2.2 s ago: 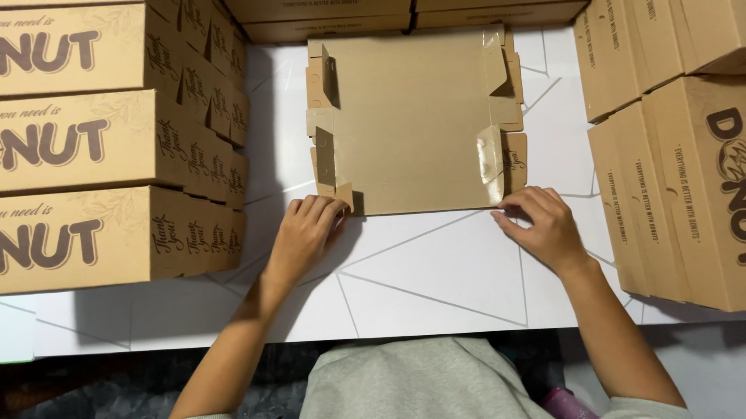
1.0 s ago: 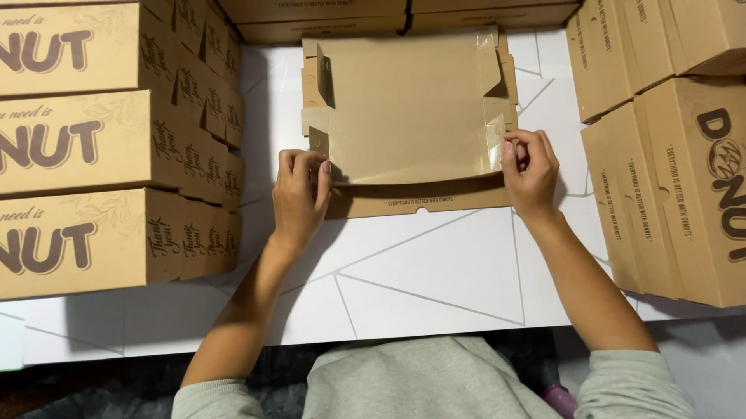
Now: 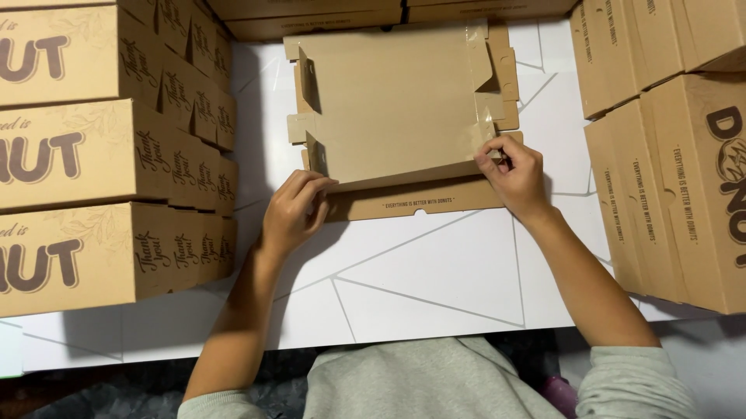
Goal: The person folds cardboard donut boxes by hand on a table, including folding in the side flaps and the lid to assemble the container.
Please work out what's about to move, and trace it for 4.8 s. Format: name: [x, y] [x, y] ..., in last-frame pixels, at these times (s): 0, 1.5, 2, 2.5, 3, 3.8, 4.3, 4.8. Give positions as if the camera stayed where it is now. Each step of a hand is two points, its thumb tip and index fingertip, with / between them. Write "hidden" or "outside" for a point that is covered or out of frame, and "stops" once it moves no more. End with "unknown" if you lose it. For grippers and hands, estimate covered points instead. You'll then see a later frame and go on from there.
left hand: [327, 193]/[336, 186] [474, 176]/[476, 151] [472, 171]/[482, 155] [472, 170]/[483, 155] [427, 178]/[438, 155] [298, 163]/[300, 174] stops
right hand: [476, 154]/[484, 157] [497, 149]/[501, 127] [498, 146]/[500, 131] [497, 148]/[494, 137] [486, 156]/[493, 134] [316, 187]/[298, 164] [320, 185]/[301, 166] [323, 186]/[302, 163]

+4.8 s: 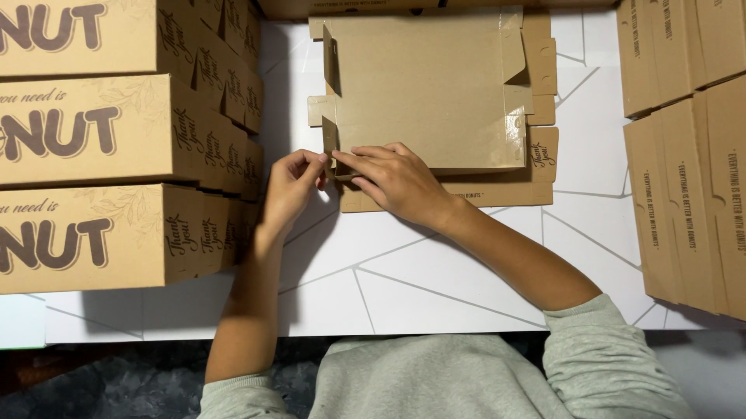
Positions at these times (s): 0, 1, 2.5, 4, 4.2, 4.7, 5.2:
left hand: [326, 154]/[331, 166] [335, 164]/[330, 152] [318, 102]/[314, 116] [356, 99]/[312, 80] [351, 94]/[317, 81] [352, 92]/[327, 83] [333, 81]/[324, 65]
right hand: [357, 180]/[338, 156] [480, 134]/[483, 119] [562, 86]/[544, 102] [538, 65]/[504, 91] [510, 75]/[502, 87] [497, 70]/[518, 76] [515, 66]/[517, 63]

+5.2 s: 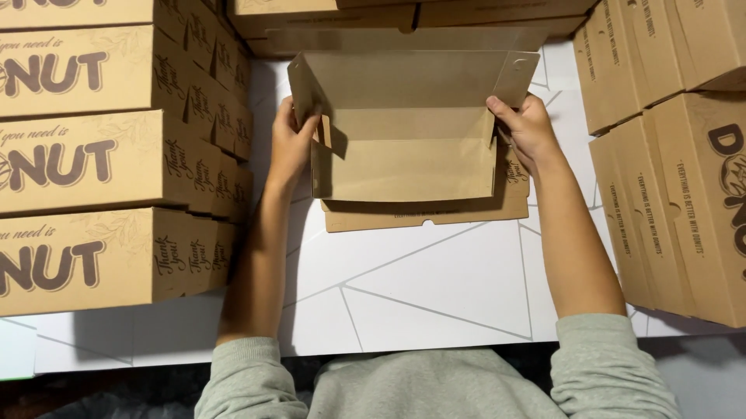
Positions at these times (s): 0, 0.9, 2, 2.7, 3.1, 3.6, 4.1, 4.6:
brown cardboard donut box: [406, 122] [423, 117] [413, 119] [414, 108] stops
left hand: [318, 114]/[310, 100] [337, 103]/[337, 98] [332, 116]/[332, 104] [332, 97]/[322, 109] [331, 98]/[334, 100] [323, 104]/[323, 103] [332, 104]/[324, 102] [335, 92]/[325, 110]
right hand: [482, 96]/[485, 93] [512, 89]/[512, 83] [485, 91]/[492, 93] [486, 78]/[493, 99] [486, 79]/[488, 99] [495, 80]/[497, 98] [493, 87]/[480, 87] [481, 90]/[475, 105]

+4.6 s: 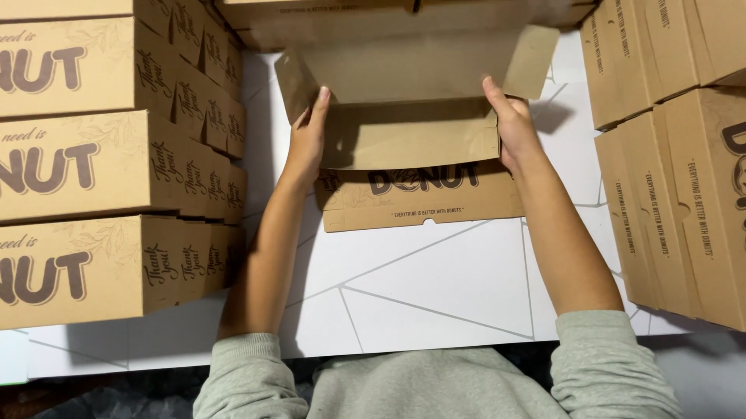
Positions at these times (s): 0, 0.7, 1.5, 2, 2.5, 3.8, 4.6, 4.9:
brown cardboard donut box: [410, 95] [389, 90] [376, 88] [375, 89] [376, 85] [381, 86] [411, 76] [414, 78]
left hand: [330, 84]/[319, 102] [292, 95]/[267, 83] [470, 117]/[463, 108] [453, 116]/[455, 118] [456, 115]/[455, 115] [462, 124]/[463, 113] [377, 96]/[361, 111] [319, 87]/[304, 125]
right hand: [482, 80]/[476, 96] [466, 98]/[469, 88] [460, 100]/[460, 96] [468, 108]/[473, 97] [469, 108]/[470, 96] [470, 107]/[473, 97] [500, 102]/[517, 87] [497, 101]/[509, 89]

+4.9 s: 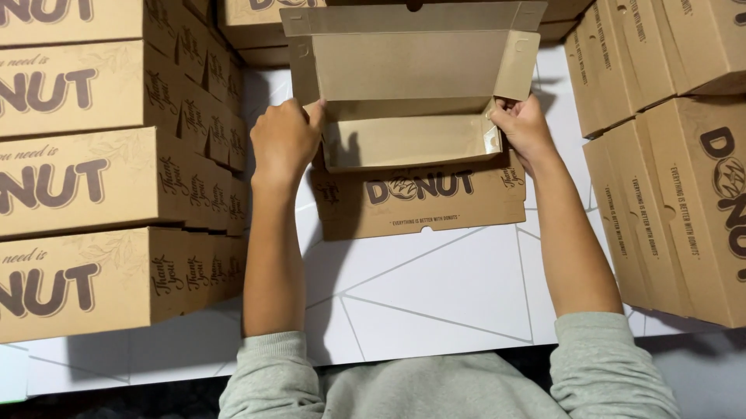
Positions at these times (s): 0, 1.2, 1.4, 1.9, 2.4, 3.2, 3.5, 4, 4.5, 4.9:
brown cardboard donut box: [410, 93] [434, 91] [435, 90] [431, 93] [435, 92] [434, 97] [428, 99] [412, 99] [405, 88] [389, 106]
left hand: [320, 103]/[306, 140] [344, 134]/[341, 124] [341, 125]/[338, 122] [335, 115]/[339, 121] [340, 119]/[342, 116] [338, 123]/[335, 124] [342, 114]/[333, 122] [301, 126]/[308, 124] [336, 93]/[313, 103] [409, 110]/[393, 120]
right hand: [491, 113]/[502, 102] [364, 125]/[346, 101] [363, 125]/[346, 107] [364, 127]/[345, 102] [363, 126]/[348, 98] [361, 135]/[344, 116] [433, 113]/[415, 96] [526, 83]/[538, 67] [528, 57]/[524, 40] [499, 107]/[473, 84]

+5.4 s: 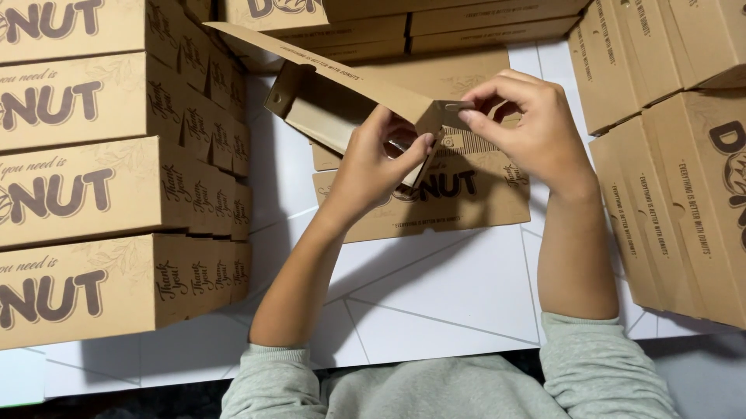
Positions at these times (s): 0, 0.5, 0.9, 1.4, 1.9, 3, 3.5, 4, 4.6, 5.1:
brown cardboard donut box: [350, 102] [348, 98] [347, 99] [348, 99] [348, 100] [352, 101] [359, 100] [428, 102] [457, 161] [439, 169]
left hand: [431, 139]/[418, 130] [426, 123]/[424, 125] [426, 121]/[418, 127] [427, 122]/[420, 120] [427, 123]/[422, 121] [426, 122]/[420, 103] [425, 145]/[436, 98] [428, 127]/[450, 103] [458, 86]/[488, 42] [430, 77]/[453, 45]
right hand: [464, 114]/[463, 105] [444, 120]/[444, 113] [438, 122]/[440, 112] [436, 130]/[440, 109] [439, 118]/[438, 107] [448, 104]/[452, 95] [436, 121]/[461, 100] [521, 60]/[520, 48] [517, 73]/[508, 67] [481, 77]/[497, 96]

